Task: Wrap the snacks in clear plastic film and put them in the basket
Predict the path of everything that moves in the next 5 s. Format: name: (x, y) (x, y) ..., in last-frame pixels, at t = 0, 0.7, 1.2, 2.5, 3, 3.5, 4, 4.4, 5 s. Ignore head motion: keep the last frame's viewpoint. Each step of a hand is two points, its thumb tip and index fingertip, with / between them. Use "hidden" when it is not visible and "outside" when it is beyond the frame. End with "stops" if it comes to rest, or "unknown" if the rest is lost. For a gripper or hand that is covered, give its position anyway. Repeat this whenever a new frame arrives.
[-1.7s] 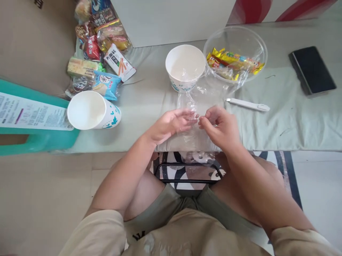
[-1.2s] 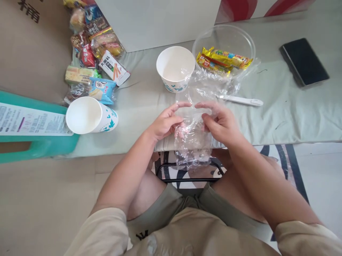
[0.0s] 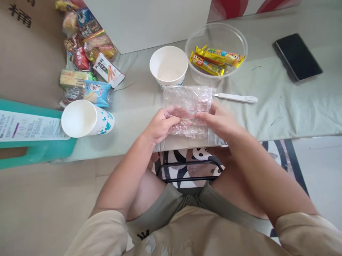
clear plastic film: (187, 112) (187, 116) (188, 113) hidden (170, 72) stops
clear plastic film: (108, 71) (108, 71) (108, 71) (108, 71) (108, 71) (118, 76) (74, 36) (170, 121) (167, 108)
red and white snack packets: (108, 71) (108, 71) (108, 71) (108, 71) (108, 71) (118, 76) (70, 34) (169, 121) (167, 108)
white utility knife: (236, 97) (236, 97) (236, 97) (236, 97) (236, 97) (236, 97) (236, 97) (236, 97) (200, 114)
left hand: (184, 121)/(187, 113) (175, 115)/(171, 107) (182, 112)/(178, 106) (166, 68)/(172, 61) (145, 43)/(148, 40) (122, 90)/(119, 71) (87, 64)/(69, 27) (168, 120)/(160, 112) (165, 110)/(160, 103)
right hand: (192, 112)/(194, 105) (198, 118)/(198, 104) (190, 117)/(196, 117) (201, 102)/(201, 105) (194, 103)/(194, 107) (157, 119)/(159, 121) (162, 117)/(164, 120) (194, 116)/(191, 109) (201, 120)/(202, 121)

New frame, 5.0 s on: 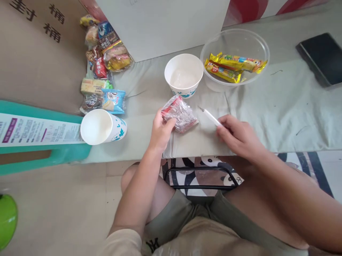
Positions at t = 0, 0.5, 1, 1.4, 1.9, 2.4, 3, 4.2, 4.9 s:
clear plastic film: (180, 114) (176, 111) (194, 125) (195, 125) (193, 125) (210, 122) (203, 121) (196, 130) (190, 123)
red and white snack packets: (180, 114) (175, 111) (193, 124) (194, 124) (193, 126) (199, 122) (194, 122) (190, 128) (189, 126)
white utility knife: (215, 121) (202, 130) (236, 111) (246, 113) stops
left hand: (178, 117)/(173, 110) (172, 116)/(163, 108) (187, 130)/(179, 120) (190, 125)/(190, 126) (187, 125)/(188, 117) (192, 124)/(192, 123) (157, 114)/(157, 122) (175, 118)/(170, 115) (160, 105)/(160, 112)
right hand: (216, 128)/(216, 128) (206, 135)/(209, 141) (239, 117)/(238, 116) (218, 123)/(215, 112) (199, 122)/(187, 118) (240, 117)/(233, 121) (238, 116)/(233, 120) (217, 137)/(212, 133) (230, 129)/(221, 136)

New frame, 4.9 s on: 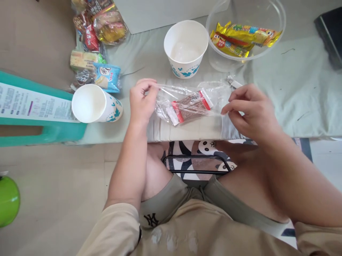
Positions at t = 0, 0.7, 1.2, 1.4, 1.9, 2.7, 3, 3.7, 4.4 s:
clear plastic film: (190, 102) (191, 105) (190, 113) (190, 112) (194, 112) (188, 112) (191, 106) (190, 109) (207, 118)
red and white snack packets: (189, 107) (189, 107) (189, 107) (179, 114) (177, 109) (211, 94) (259, 81) (239, 40) (239, 40)
left hand: (158, 82)/(158, 90) (165, 96)/(157, 83) (155, 93)/(148, 93) (169, 111)/(161, 114) (177, 114)/(163, 112) (158, 96)/(155, 103) (153, 93)/(152, 99) (157, 90)/(154, 95) (191, 172)/(203, 129)
right hand: (231, 109)/(221, 117) (208, 122)/(204, 114) (189, 133)/(185, 134) (194, 120)/(178, 110) (188, 118)/(175, 102) (199, 104)/(197, 88) (240, 83)/(237, 78) (238, 102)/(233, 83) (257, 105)/(259, 108)

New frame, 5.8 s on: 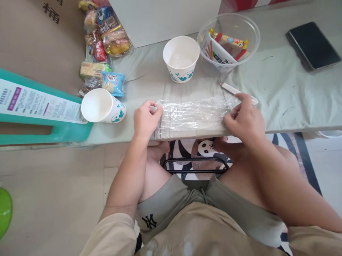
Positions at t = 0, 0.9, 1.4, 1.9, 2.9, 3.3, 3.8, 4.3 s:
clear plastic film: (193, 117) (181, 128) (200, 113) (199, 103) (194, 110) (197, 102) (194, 104) (194, 96)
left hand: (161, 108)/(157, 107) (167, 113)/(161, 95) (179, 91)/(193, 102) (190, 98)/(191, 95) (186, 103)/(182, 96) (188, 103)/(187, 93) (179, 99)/(180, 97) (177, 97)/(170, 90)
right hand: (228, 117)/(232, 98) (188, 126)/(180, 119) (199, 108)/(202, 110) (203, 102)/(204, 98) (213, 97)/(213, 95) (201, 100)/(211, 79) (207, 96)/(206, 95) (204, 101)/(209, 96)

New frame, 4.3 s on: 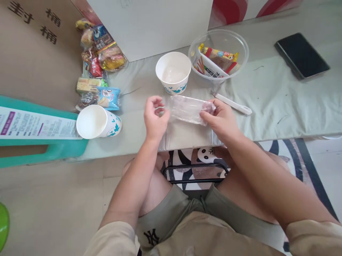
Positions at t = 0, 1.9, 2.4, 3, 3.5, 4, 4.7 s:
clear plastic film: (189, 110) (179, 73) (175, 78) stops
white utility knife: (233, 104) (233, 104) (233, 104) (233, 104) (233, 104) (211, 107) (199, 118)
blue and white snack packets: (108, 98) hidden hidden (146, 90) (191, 113) (177, 110) (186, 108)
clear plastic film: (108, 98) hidden hidden (150, 90) (191, 114) (179, 111) (185, 109)
left hand: (172, 111)/(165, 105) (177, 67)/(178, 71) unknown
right hand: (199, 115)/(203, 109) (206, 103)/(206, 107) (164, 121)/(171, 128) (172, 113)/(178, 118) (219, 108)/(221, 107) (210, 114)/(210, 114) (191, 109)/(196, 128)

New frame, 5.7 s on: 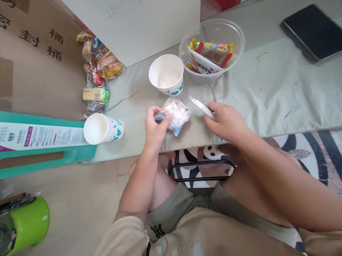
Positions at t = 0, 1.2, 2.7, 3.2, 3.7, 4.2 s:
white utility knife: (204, 109) (236, 102) stops
blue and white snack packets: (174, 115) (195, 119) (186, 118) (186, 118) (178, 120) (176, 118)
clear plastic film: (174, 115) (180, 118) (183, 120) (184, 133) (179, 135) (179, 135)
left hand: (171, 113)/(161, 113) (154, 117)/(150, 112) (167, 131)/(170, 133) (178, 153)/(177, 154) (168, 117)/(167, 109) (167, 119)/(170, 105)
right hand: (204, 118)/(204, 117) (211, 112)/(205, 116) (212, 116)/(209, 117) (214, 133)/(207, 135) (188, 132)/(174, 120) (182, 126)/(172, 114)

